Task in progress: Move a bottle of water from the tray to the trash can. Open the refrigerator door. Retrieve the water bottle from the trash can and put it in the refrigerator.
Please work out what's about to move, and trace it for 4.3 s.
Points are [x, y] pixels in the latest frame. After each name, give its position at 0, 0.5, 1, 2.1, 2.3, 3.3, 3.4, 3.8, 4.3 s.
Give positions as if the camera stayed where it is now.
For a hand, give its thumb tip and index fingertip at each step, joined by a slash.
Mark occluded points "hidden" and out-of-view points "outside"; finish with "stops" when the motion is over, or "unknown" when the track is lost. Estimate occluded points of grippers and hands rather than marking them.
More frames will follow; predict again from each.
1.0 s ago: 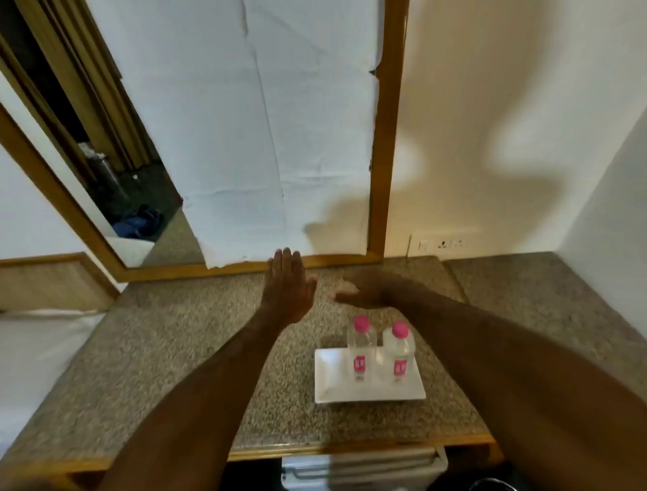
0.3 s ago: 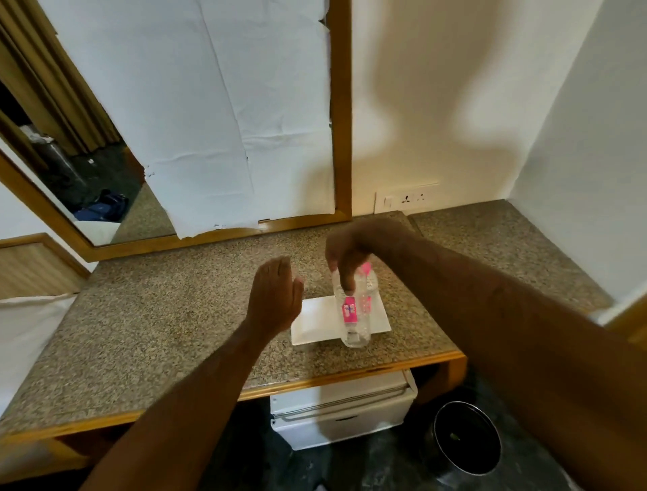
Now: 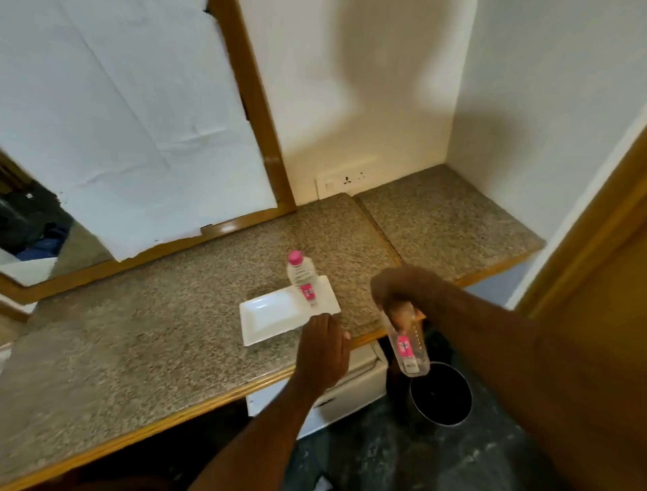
clear water bottle with pink cap: [405, 342] [430, 386] [430, 392] stops
white mini refrigerator door: [339, 397] [339, 397] [339, 397] [342, 394] [344, 394] [362, 449] [372, 450] [403, 454] [397, 446]
left hand: [346, 336]/[339, 327] [388, 315]/[380, 295] [387, 312]/[379, 292] [281, 423]/[277, 410] [281, 422]/[277, 409] [306, 455]/[308, 447] [316, 447]/[318, 438] [357, 421]/[363, 411] [373, 416]/[375, 407]
right hand: [407, 330]/[396, 311] [434, 369]/[431, 355] [442, 382]/[450, 362] [308, 407]/[309, 396] [305, 410]/[310, 396] [345, 449]/[351, 454] [354, 451]/[360, 451] [389, 454]/[396, 445] [361, 427]/[375, 413]

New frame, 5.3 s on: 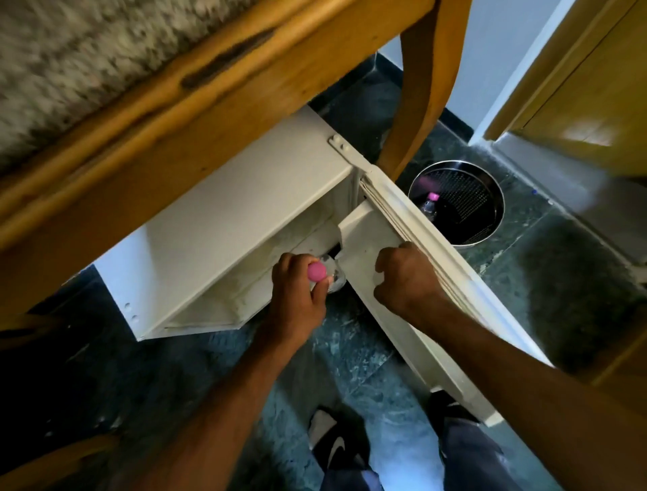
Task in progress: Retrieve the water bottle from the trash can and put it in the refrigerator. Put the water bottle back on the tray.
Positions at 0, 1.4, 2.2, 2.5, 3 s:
white mini refrigerator door: [435, 294] [299, 305] hidden hidden hidden
clear water bottle with pink cap: [327, 275] [117, 364] hidden hidden hidden
clear water bottle with pink cap: hidden [346, 304] [323, 305] hidden hidden
left hand: [325, 281]/[314, 266] [102, 346]/[69, 353] unknown
right hand: [383, 285]/[384, 263] [337, 298]/[325, 268] [295, 256]/[271, 227] unknown

